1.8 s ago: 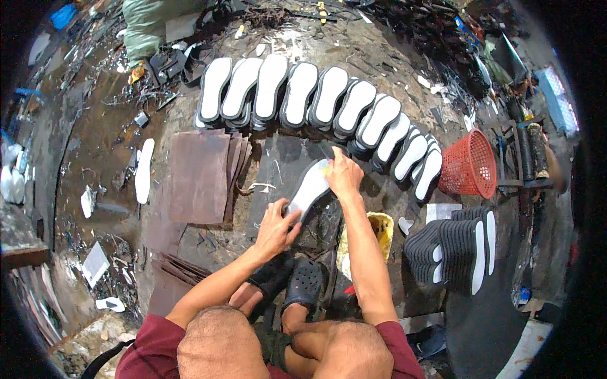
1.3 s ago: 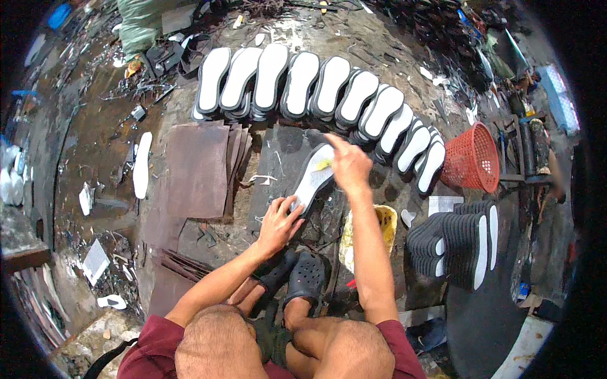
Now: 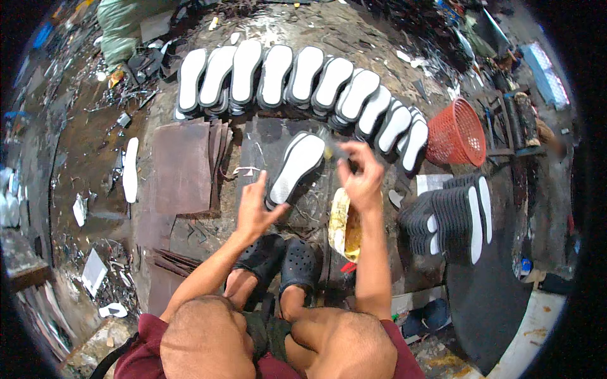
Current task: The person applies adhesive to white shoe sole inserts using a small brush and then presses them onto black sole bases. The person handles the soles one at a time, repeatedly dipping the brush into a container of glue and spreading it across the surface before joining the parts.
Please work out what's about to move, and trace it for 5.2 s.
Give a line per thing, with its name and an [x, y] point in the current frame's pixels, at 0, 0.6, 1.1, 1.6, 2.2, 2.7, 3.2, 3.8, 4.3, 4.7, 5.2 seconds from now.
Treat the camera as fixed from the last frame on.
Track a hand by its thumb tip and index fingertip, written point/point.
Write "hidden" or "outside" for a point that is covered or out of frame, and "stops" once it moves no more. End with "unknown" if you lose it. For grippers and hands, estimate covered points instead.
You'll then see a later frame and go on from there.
dark flat glue spreader: [336, 151] [311, 155] [310, 172] [441, 211] [431, 214] [426, 208] [316, 119] [300, 136] [249, 208] [295, 147] [293, 179]
black sole with white insert: [297, 169] [293, 168] [289, 162] [295, 152] [295, 152] [295, 152] [290, 167] [294, 173] [295, 170] [291, 174] [296, 167]
left hand: [275, 202]/[258, 172] [283, 207]/[265, 169] [283, 203]/[257, 163] [372, 137]/[357, 94] [369, 137]/[380, 103] [377, 141]/[371, 138] [284, 211]/[278, 194] [284, 214]/[282, 202] [224, 180]/[221, 168] [285, 211]/[266, 175] [283, 211]/[267, 176]
right hand: [336, 163]/[333, 145] [332, 158]/[315, 153] [328, 185]/[325, 169] [438, 212]/[449, 204] [428, 217]/[435, 209] [422, 212]/[430, 203] [325, 132]/[331, 115] [305, 146]/[297, 135] [273, 212]/[262, 201] [319, 149]/[304, 142] [311, 185]/[299, 174]

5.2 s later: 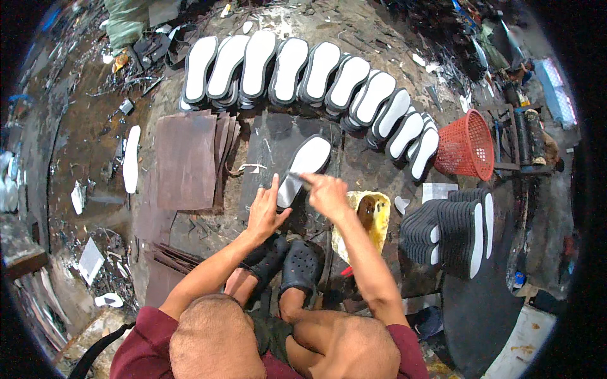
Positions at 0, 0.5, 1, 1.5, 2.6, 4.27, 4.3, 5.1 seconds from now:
dark flat glue spreader: [298, 179] [307, 156] [282, 204] [425, 226] [435, 225] [306, 152] [308, 155] [267, 220]
black sole with white insert: [303, 169] [304, 166] [311, 169] [311, 169] [311, 169] [295, 184] [296, 184] [298, 178]
left hand: [286, 211]/[272, 175] [292, 204]/[273, 167] [250, 170]/[241, 155] [295, 198]/[278, 157] [383, 172]/[388, 148] [280, 222]/[265, 184] [281, 222]/[265, 184] [239, 199]/[240, 178]
right hand: [316, 186]/[304, 174] [313, 169]/[307, 153] [292, 216]/[279, 206] [416, 233]/[426, 224] [426, 232]/[434, 222] [318, 164]/[303, 161] [316, 166]/[304, 165] [284, 223]/[273, 215]

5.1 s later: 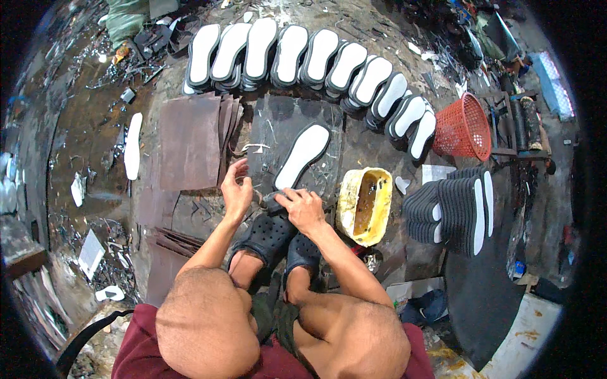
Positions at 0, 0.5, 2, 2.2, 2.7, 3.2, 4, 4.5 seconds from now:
dark flat glue spreader: [272, 201] [393, 189] [422, 96] [413, 92] [409, 97] [430, 97] [452, 112] [400, 230]
black sole with white insert: [302, 158] [297, 157] [416, 119] stops
left hand: [244, 180]/[244, 160] [285, 193]/[267, 155] [392, 142]/[400, 129] [372, 125]/[381, 110] [371, 124]/[379, 109] [372, 124]/[378, 107] [371, 124]/[378, 109] [369, 125]/[373, 123]
right hand: [289, 204]/[278, 196] [395, 209]/[396, 189] [422, 102]/[427, 96] [413, 97]/[418, 92] [411, 103]/[412, 93] [432, 99]/[436, 88] [458, 121]/[463, 105] [401, 237]/[412, 229]

